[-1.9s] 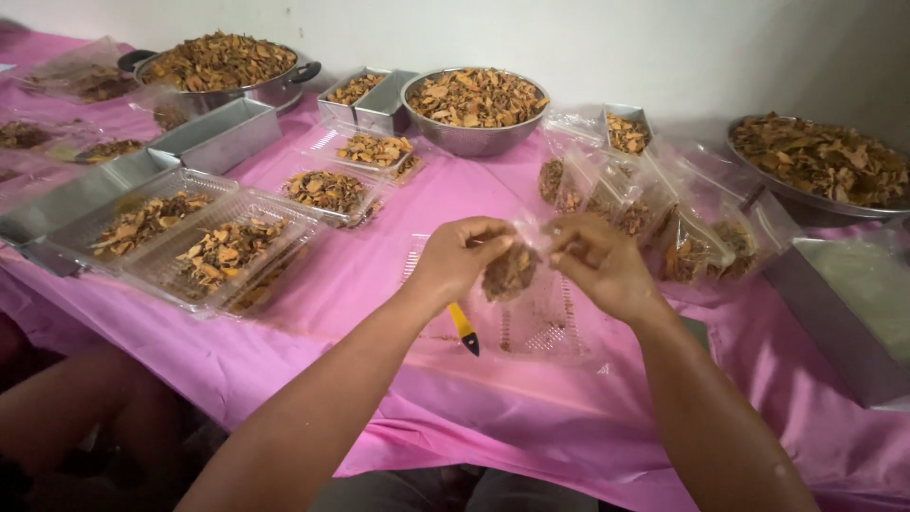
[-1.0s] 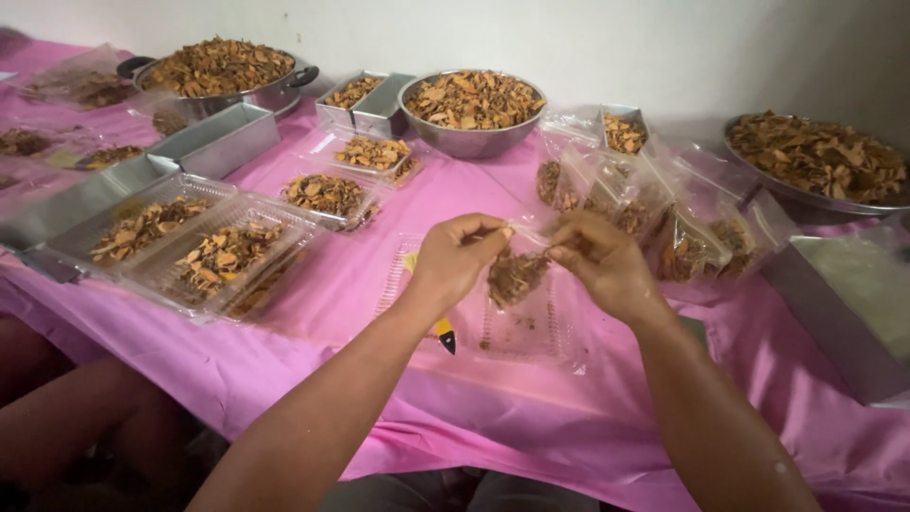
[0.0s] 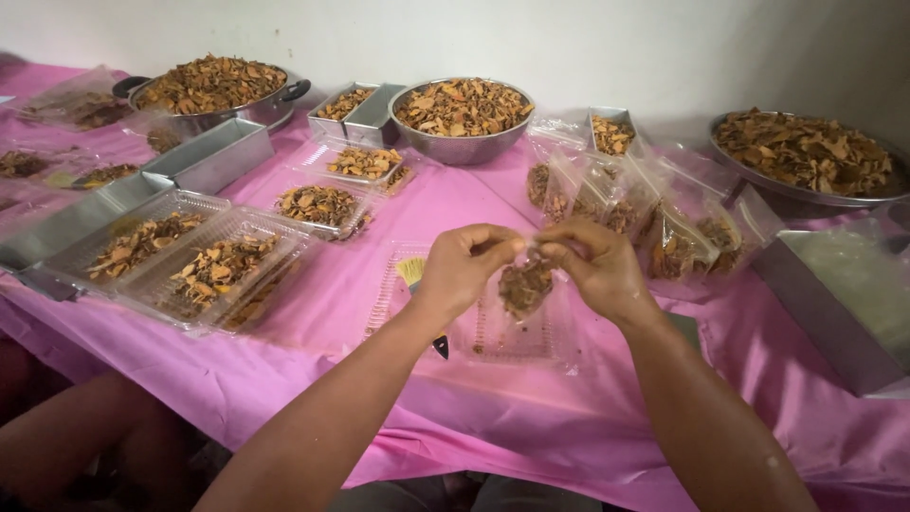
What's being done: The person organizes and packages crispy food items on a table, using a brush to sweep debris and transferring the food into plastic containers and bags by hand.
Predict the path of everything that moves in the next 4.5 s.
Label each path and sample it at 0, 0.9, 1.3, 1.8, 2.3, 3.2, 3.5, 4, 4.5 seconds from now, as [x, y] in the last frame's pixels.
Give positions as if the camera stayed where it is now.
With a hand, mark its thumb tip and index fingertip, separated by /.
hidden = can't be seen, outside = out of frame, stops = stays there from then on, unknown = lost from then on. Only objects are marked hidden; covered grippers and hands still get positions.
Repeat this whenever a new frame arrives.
small zip bag of dried chips: [525, 282] [525, 282] [522, 290] [518, 292] [521, 288] [520, 273] [564, 205] [582, 213] [587, 201]
left hand: [523, 246]/[523, 238] [524, 255]/[523, 242] [523, 263]/[523, 253] [519, 261]/[520, 255] [511, 257]/[514, 248] [496, 244]/[496, 233] [469, 265]/[475, 247] [486, 397]/[509, 378] [369, 412]/[367, 396]
right hand: [536, 250]/[535, 238] [530, 261]/[536, 251] [531, 264]/[535, 252] [530, 264]/[532, 259] [539, 258]/[542, 253] [553, 245]/[555, 237] [603, 202]/[604, 201] [608, 212]/[605, 213] [591, 210]/[609, 185]

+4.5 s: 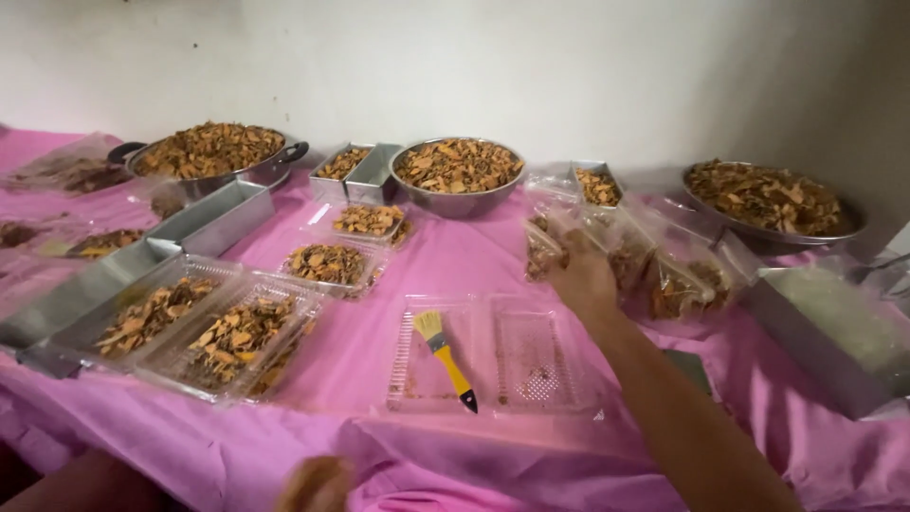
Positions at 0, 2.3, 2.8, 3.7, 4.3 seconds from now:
yellow-handled brush: [445, 358] [491, 418] [458, 368] [486, 366] [349, 266]
empty clear clamshell container: [488, 354] [488, 354] [504, 302] [468, 286] [353, 211]
left hand: [344, 475]/[340, 458] outside/[423, 504] outside/[432, 492] unknown
right hand: [550, 258]/[564, 234] [524, 409]/[494, 387] [501, 365]/[482, 354] [503, 325]/[488, 322] [387, 241]/[356, 231]

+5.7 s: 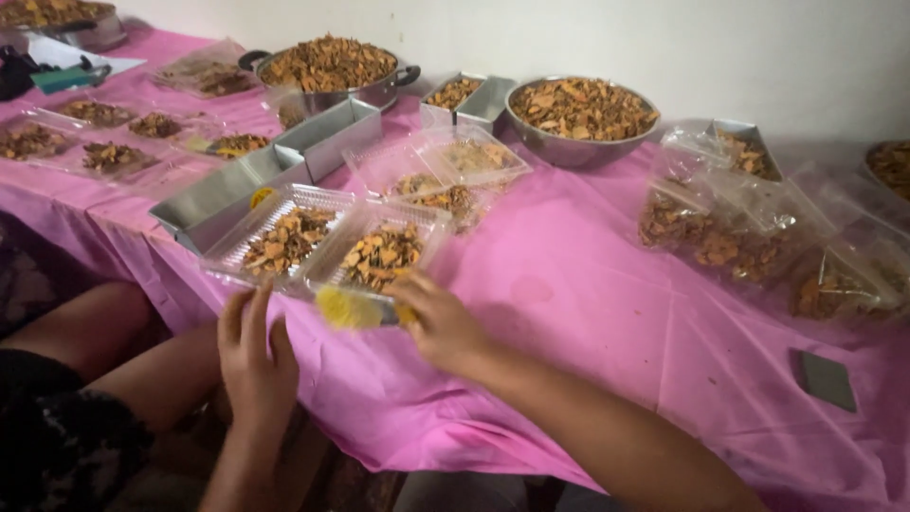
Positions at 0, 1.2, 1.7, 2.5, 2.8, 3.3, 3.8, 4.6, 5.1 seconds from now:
yellow-handled brush: [387, 310] [508, 367] outside [822, 492] [836, 484] [865, 411] [873, 448] [884, 441] [875, 441]
clear clamshell container filled with chips: [333, 247] [369, 277] [570, 366] [640, 362] [639, 365] [640, 366] [654, 368] [659, 360] [659, 360]
left hand: [273, 318]/[264, 287] [299, 334]/[319, 323] [491, 438]/[515, 416] [582, 438]/[637, 429] [580, 437]/[638, 428] [584, 436]/[637, 424] [606, 441]/[640, 428] [596, 435]/[637, 424] [596, 432]/[637, 423]
right hand: [408, 314]/[375, 292] [474, 354]/[473, 349] [672, 485]/[654, 464] [739, 479]/[718, 459] [763, 470]/[739, 449] [867, 489]/outside outside/[884, 423] outside/[879, 423] outside/[870, 423]

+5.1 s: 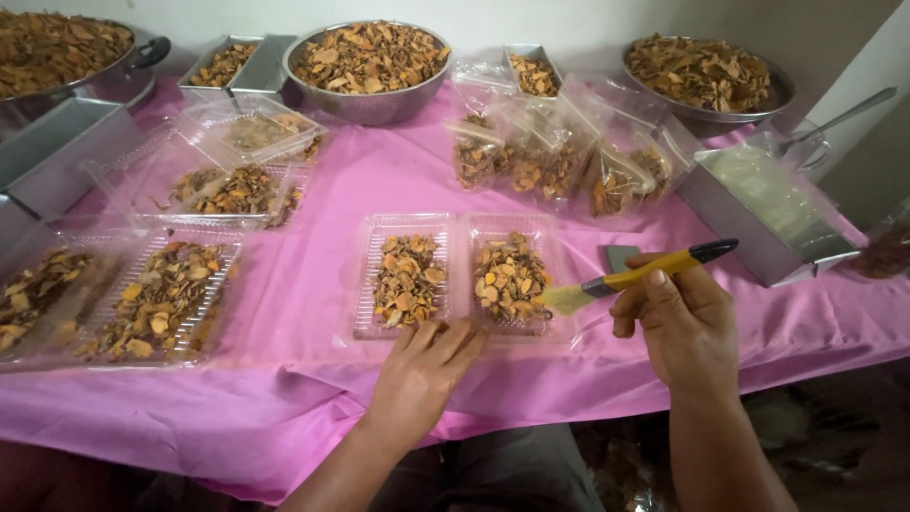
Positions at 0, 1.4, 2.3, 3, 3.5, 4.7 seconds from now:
yellow-handled brush: [633, 277] [532, 239] [562, 207] [552, 208] stops
left hand: [452, 354]/[480, 332] [439, 357]/[475, 329] [441, 352]/[471, 324] [435, 349]/[466, 321] [422, 346]/[451, 322] [400, 346]/[442, 318]
right hand: [655, 275]/[629, 265] [548, 215]/[533, 223] [592, 188]/[586, 201] [578, 194]/[562, 193] stops

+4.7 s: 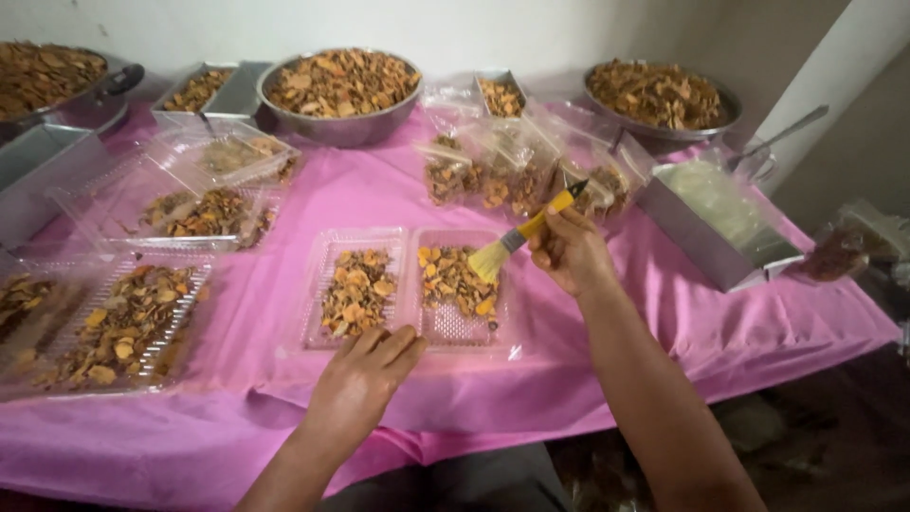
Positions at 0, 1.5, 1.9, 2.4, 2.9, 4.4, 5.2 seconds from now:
yellow-handled brush: [525, 232] [522, 232] [522, 233] [523, 232] [514, 242] [494, 259] [493, 259]
left hand: [379, 372]/[420, 343] [378, 374]/[416, 341] [378, 373]/[417, 341] [387, 371]/[414, 344] [384, 375]/[414, 346] [380, 379]/[415, 346] [399, 401]/[415, 349]
right hand: [548, 217]/[531, 216] [545, 218]/[530, 217] [545, 217]/[530, 218] [545, 217]/[533, 218] [531, 228]/[518, 230] [511, 246]/[497, 249] [511, 240]/[498, 246]

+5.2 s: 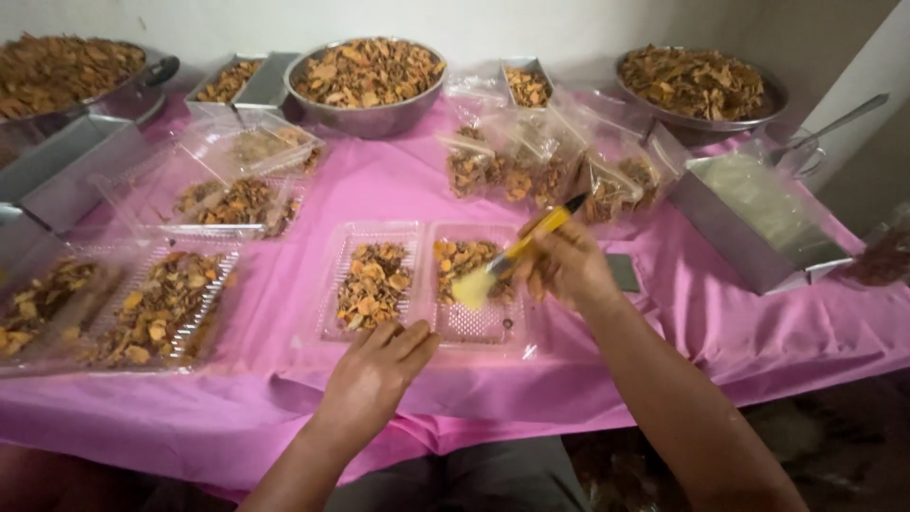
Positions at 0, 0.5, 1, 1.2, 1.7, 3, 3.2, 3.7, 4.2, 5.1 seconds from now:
yellow-handled brush: [515, 252] [490, 241] [496, 263] [506, 224] [524, 171] [526, 157] [486, 198] [511, 175] stops
single dried chip: hidden hidden hidden hidden hidden [431, 220] [428, 222] [436, 298] hidden hidden
left hand: [417, 389]/[433, 339] [403, 380]/[438, 349] [384, 383]/[430, 349] [365, 387]/[419, 350] [417, 247]/[424, 249] [422, 231]/[429, 219] [421, 229]/[431, 214] [421, 272]/[437, 269] [434, 309]/[443, 318] [408, 320]/[439, 328]
right hand: [533, 233]/[520, 239] [491, 222]/[486, 224] [493, 233]/[476, 226] [518, 201]/[506, 202] [548, 149]/[538, 150] [534, 148]/[531, 149] [508, 171]/[505, 176] [528, 158]/[527, 159] stops

